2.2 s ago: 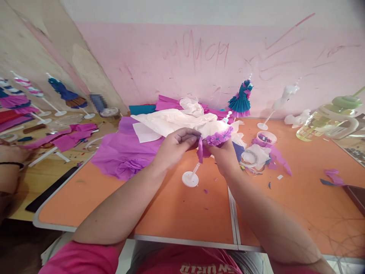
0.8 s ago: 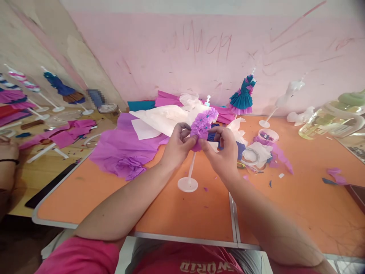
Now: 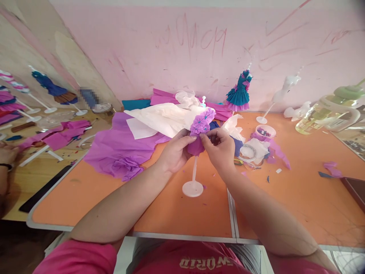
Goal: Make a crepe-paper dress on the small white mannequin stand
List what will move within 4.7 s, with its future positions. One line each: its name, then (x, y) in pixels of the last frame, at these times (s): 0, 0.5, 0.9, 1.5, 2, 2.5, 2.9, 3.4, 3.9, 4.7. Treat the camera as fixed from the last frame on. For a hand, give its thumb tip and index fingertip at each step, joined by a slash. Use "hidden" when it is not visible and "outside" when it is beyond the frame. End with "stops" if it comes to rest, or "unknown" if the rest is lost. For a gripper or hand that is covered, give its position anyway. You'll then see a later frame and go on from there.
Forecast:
small white mannequin stand with purple and white crepe-paper dress: (197, 144) (193, 141) (193, 145) (192, 143) (190, 144) (194, 141) (201, 138) (214, 136) (211, 140) (201, 150)
left hand: (198, 137)/(196, 134) (194, 128)/(193, 130) (198, 136)/(195, 127) (198, 131)/(192, 129) (194, 132)/(189, 126) (199, 142)/(192, 125) (204, 145)/(200, 132) (193, 131)/(194, 133) (201, 154)/(204, 150) (199, 145)/(207, 144)
right hand: (202, 135)/(205, 141) (207, 136)/(203, 132) (205, 138)/(200, 136) (203, 138)/(205, 134) (193, 141)/(208, 120) (204, 131)/(203, 131) (209, 127)/(211, 128) (222, 126)/(214, 124) (220, 131)/(212, 131) (209, 149)/(205, 142)

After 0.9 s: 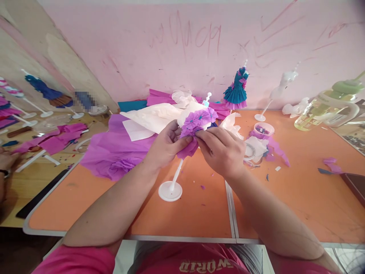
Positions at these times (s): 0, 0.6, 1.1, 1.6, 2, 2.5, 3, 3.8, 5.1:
small white mannequin stand with purple and white crepe-paper dress: (188, 145) (186, 144) (185, 145) (189, 141) (196, 138) (210, 136) (207, 140) (197, 151) (191, 140)
left hand: (193, 137)/(190, 127) (192, 132)/(187, 129) (189, 133)/(184, 127) (194, 143)/(187, 125) (200, 145)/(196, 132) (187, 131)/(189, 133) (197, 155)/(199, 150) (194, 145)/(203, 144) (186, 131)/(192, 134)
right hand: (201, 139)/(195, 136) (198, 138)/(200, 134) (188, 141)/(203, 120) (198, 131)/(198, 131) (204, 127)/(206, 128) (217, 125)/(209, 123) (215, 131)/(207, 131) (205, 150)/(201, 142) (208, 133)/(212, 120)

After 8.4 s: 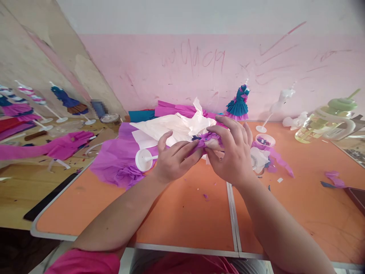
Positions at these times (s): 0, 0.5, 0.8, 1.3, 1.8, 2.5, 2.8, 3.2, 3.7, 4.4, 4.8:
small white mannequin stand with purple and white crepe-paper dress: (201, 144) (198, 145) (195, 144) (200, 154) (190, 165) (183, 167) stops
roll of white tape: (250, 161) (250, 161) (250, 161) (250, 161) (250, 161) (250, 161) (247, 167) (246, 169) (236, 166) (198, 178) (186, 169)
black and yellow thread snips: (223, 167) (223, 167) (223, 167) (223, 167) (230, 168) (248, 154) (251, 167) (253, 166) (254, 163) (222, 191) (219, 187)
left hand: (196, 156)/(197, 149) (195, 156)/(193, 153) (195, 154)/(196, 151) (195, 158)/(202, 152) (193, 170)/(195, 164) (181, 175)/(180, 174) (184, 182)/(185, 182) (189, 186)/(187, 186) (188, 182)/(190, 179) (199, 192)/(198, 192) (197, 186)/(200, 170)
right hand: (211, 145)/(208, 131) (209, 145)/(203, 140) (209, 147)/(207, 150) (236, 157)/(232, 154) (240, 170)/(241, 170) (256, 155)/(248, 152) (249, 169)/(245, 167) (253, 170)/(253, 172) (257, 168)/(251, 165) (221, 180)/(215, 177) (204, 190)/(205, 195)

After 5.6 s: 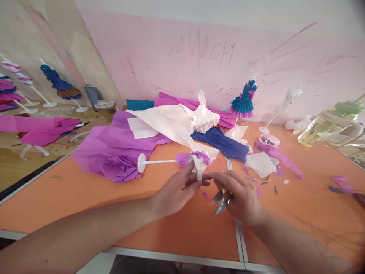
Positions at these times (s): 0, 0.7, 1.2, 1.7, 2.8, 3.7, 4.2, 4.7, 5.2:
roll of white tape: (196, 170) (202, 175) (206, 179) (204, 172) (203, 172) (203, 172) (205, 174) (204, 179) (201, 172)
black and yellow thread snips: (223, 199) (215, 202) (220, 184) (220, 176) (216, 187) stops
right hand: (221, 188)/(208, 177) (219, 188)/(213, 187) (216, 183)/(212, 182) (226, 179)/(223, 189) (220, 179)/(225, 198) (221, 177)/(223, 199) (221, 177)/(223, 200) (221, 179)/(224, 202) (223, 179)/(224, 196)

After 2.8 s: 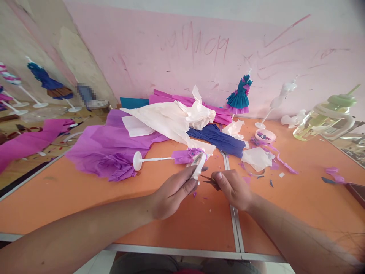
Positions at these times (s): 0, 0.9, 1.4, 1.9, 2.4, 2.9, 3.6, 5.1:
roll of white tape: (198, 167) (198, 167) (200, 168) (199, 173) (196, 166) (199, 169) (201, 171) (239, 168)
black and yellow thread snips: (211, 181) (212, 181) (212, 181) (212, 184) (213, 182) (203, 183) (202, 182) (251, 147)
left hand: (196, 179)/(206, 168) (197, 178)/(206, 166) (198, 182)/(208, 172) (195, 186)/(208, 172) (191, 178)/(202, 165) (195, 182)/(207, 168) (195, 182)/(208, 170) (239, 175)/(236, 169)
right hand: (215, 173)/(221, 192) (216, 171)/(219, 193) (216, 171)/(219, 194) (216, 173)/(220, 196) (218, 173)/(220, 190) (206, 193)/(215, 186) (203, 192)/(215, 188) (254, 148)/(253, 155)

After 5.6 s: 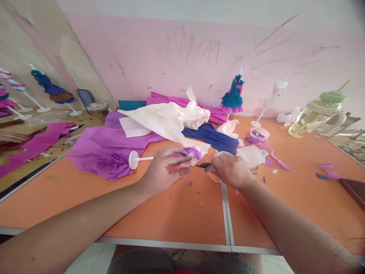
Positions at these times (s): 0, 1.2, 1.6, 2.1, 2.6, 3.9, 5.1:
small white mannequin stand with purple and white crepe-paper dress: (180, 155) (180, 155) (180, 155) (172, 151) (176, 161) (175, 165) (180, 163)
black and yellow thread snips: (206, 166) hidden hidden (196, 180) stops
left hand: (191, 168)/(193, 159) (189, 178)/(191, 183) (188, 191)/(186, 195) unknown
right hand: (207, 166)/(219, 167) (189, 180)/(188, 179) (186, 191)/(187, 192) (187, 164)/(186, 166) (184, 166)/(183, 164) (182, 170)/(182, 163) (190, 168)/(180, 161)

